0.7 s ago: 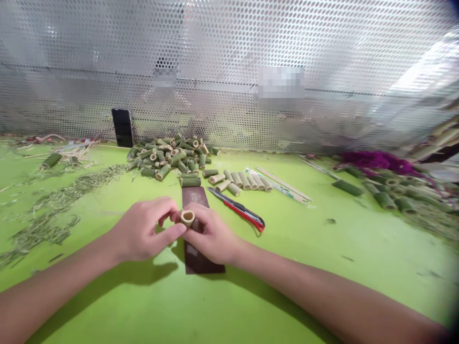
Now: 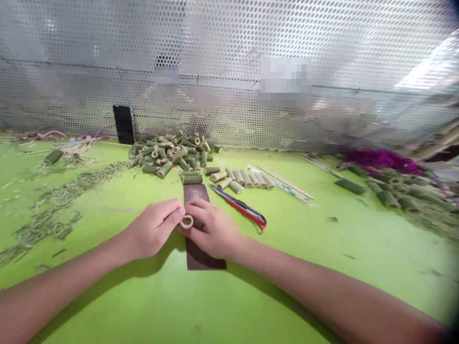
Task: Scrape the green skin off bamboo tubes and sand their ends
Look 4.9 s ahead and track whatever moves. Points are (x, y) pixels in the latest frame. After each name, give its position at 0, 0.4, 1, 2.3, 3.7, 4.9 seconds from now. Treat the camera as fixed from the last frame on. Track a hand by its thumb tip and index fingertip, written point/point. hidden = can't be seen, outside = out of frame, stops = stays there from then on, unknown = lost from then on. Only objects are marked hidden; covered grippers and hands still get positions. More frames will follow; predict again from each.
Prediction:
partly scraped bamboo tube: (187, 222) (188, 220) (187, 220) (193, 208) (189, 222) (192, 206)
brown sandpaper sheet: (202, 227) (202, 227) (202, 227) (202, 227) (178, 234) (188, 234)
left hand: (185, 208)/(173, 228) (184, 206)/(174, 226) (184, 208)/(177, 226) (131, 175)/(133, 167) (184, 236)/(186, 206) (189, 255)/(186, 194)
right hand: (180, 224)/(179, 225) (180, 223)/(178, 223) (180, 223)/(180, 223) (190, 202)/(192, 210) (186, 225)/(179, 215) (187, 210)/(183, 205)

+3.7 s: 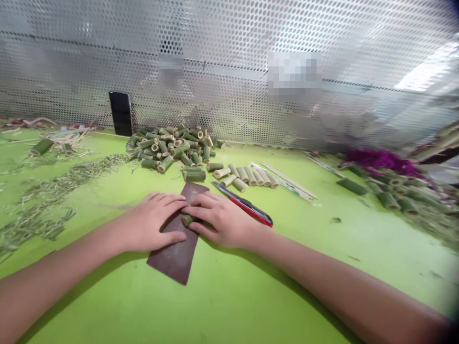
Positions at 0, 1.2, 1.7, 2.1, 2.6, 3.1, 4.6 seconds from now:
partly scraped bamboo tube: (191, 221) (194, 203) (195, 210) (197, 217) (193, 226) (199, 212) (196, 229)
brown sandpaper sheet: (180, 233) (191, 234) (190, 241) (184, 248) (184, 252) (184, 246) (184, 244)
left hand: (186, 235)/(187, 203) (191, 256)/(187, 191) (189, 268)/(187, 194) (174, 283)/(182, 200) (175, 280)/(180, 199) (177, 274)/(184, 197) (183, 275)/(189, 206)
right hand: (189, 224)/(181, 213) (189, 208)/(184, 202) (191, 213)/(185, 205) (189, 233)/(185, 232) (185, 239)/(183, 235) (198, 201)/(190, 208) (193, 235)/(195, 231)

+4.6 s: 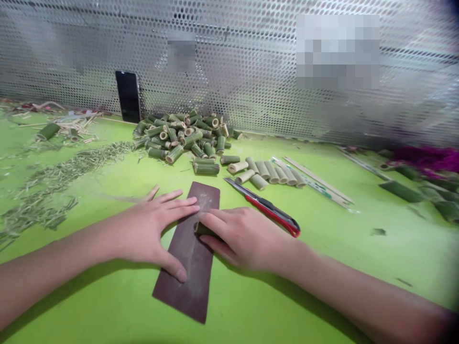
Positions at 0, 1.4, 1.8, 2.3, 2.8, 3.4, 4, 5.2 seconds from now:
partly scraped bamboo tube: (205, 229) (195, 224) (199, 219) (202, 217) (200, 241) (218, 212) (202, 225) (203, 216)
right hand: (202, 236)/(204, 231) (195, 231)/(195, 223) (197, 242)/(198, 240) (196, 245)/(201, 245) (196, 243)/(198, 247) (208, 196)/(218, 223) (199, 235)/(203, 236) (198, 211)/(199, 215)

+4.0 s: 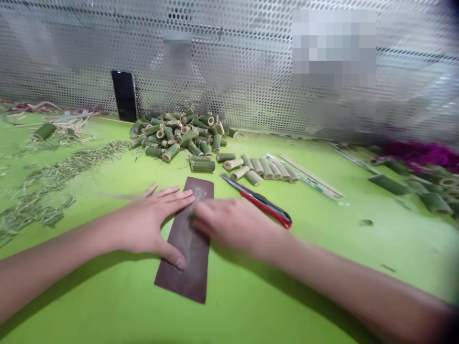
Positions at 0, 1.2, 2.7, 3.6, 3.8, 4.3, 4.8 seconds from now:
partly scraped bamboo tube: (199, 220) (199, 211) (185, 238) (183, 244) (187, 233) (183, 246) (189, 227)
left hand: (188, 269)/(194, 195) (189, 264)/(190, 193) (182, 266)/(186, 185) stops
right hand: (196, 230)/(200, 231) (194, 206)/(195, 210) (187, 229)/(182, 224) (186, 230)/(182, 227) (186, 232)/(183, 230) (187, 231)/(184, 229) (189, 227)/(186, 225)

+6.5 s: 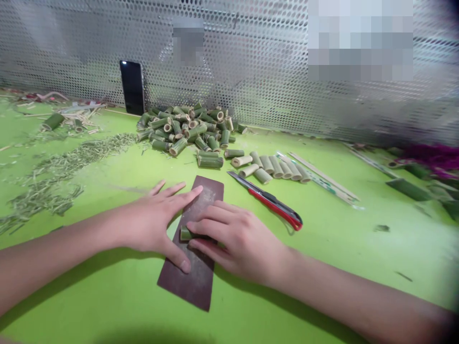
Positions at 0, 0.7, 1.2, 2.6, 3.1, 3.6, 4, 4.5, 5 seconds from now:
partly scraped bamboo tube: (191, 234) (193, 224) (194, 219) (191, 235) (188, 248) (193, 231) (188, 248) (187, 246) (186, 239)
brown sandpaper sheet: (195, 241) (196, 241) (196, 242) (196, 238) (194, 246) (194, 241) (191, 244) (187, 240) (182, 239)
left hand: (192, 272)/(195, 186) (193, 273)/(197, 186) (194, 274)/(197, 186) (195, 270)/(196, 184) (186, 274)/(195, 186) (188, 274)/(194, 185) (185, 274)/(193, 185) (181, 270)/(189, 184) (173, 266)/(185, 183)
right hand: (191, 241)/(187, 233) (193, 228)/(186, 221) (195, 226)/(189, 218) (195, 225)/(196, 224) (192, 232)/(195, 230) (194, 226)/(197, 225) (193, 229)/(196, 228) (192, 227)/(194, 226) (191, 221)/(193, 221)

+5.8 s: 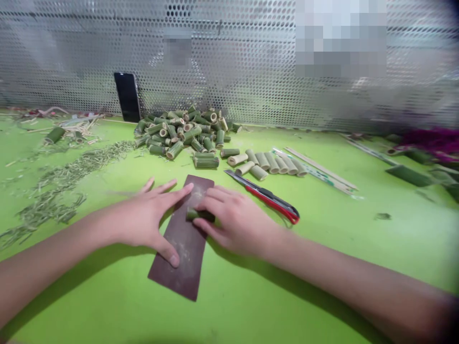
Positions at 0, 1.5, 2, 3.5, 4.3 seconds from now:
partly scraped bamboo tube: (199, 215) (215, 195) (215, 190) (215, 190) (201, 210)
brown sandpaper sheet: (185, 236) (216, 225) (194, 202) (194, 202) (200, 234)
left hand: (178, 265)/(187, 184) (242, 279)/(239, 226) (133, 167)/(132, 144) (160, 195)/(162, 170) (195, 249)/(198, 183)
right hand: (194, 219)/(194, 215) (216, 196)/(216, 195) (216, 192)/(218, 192) (215, 193)/(218, 193) (200, 214)/(198, 208)

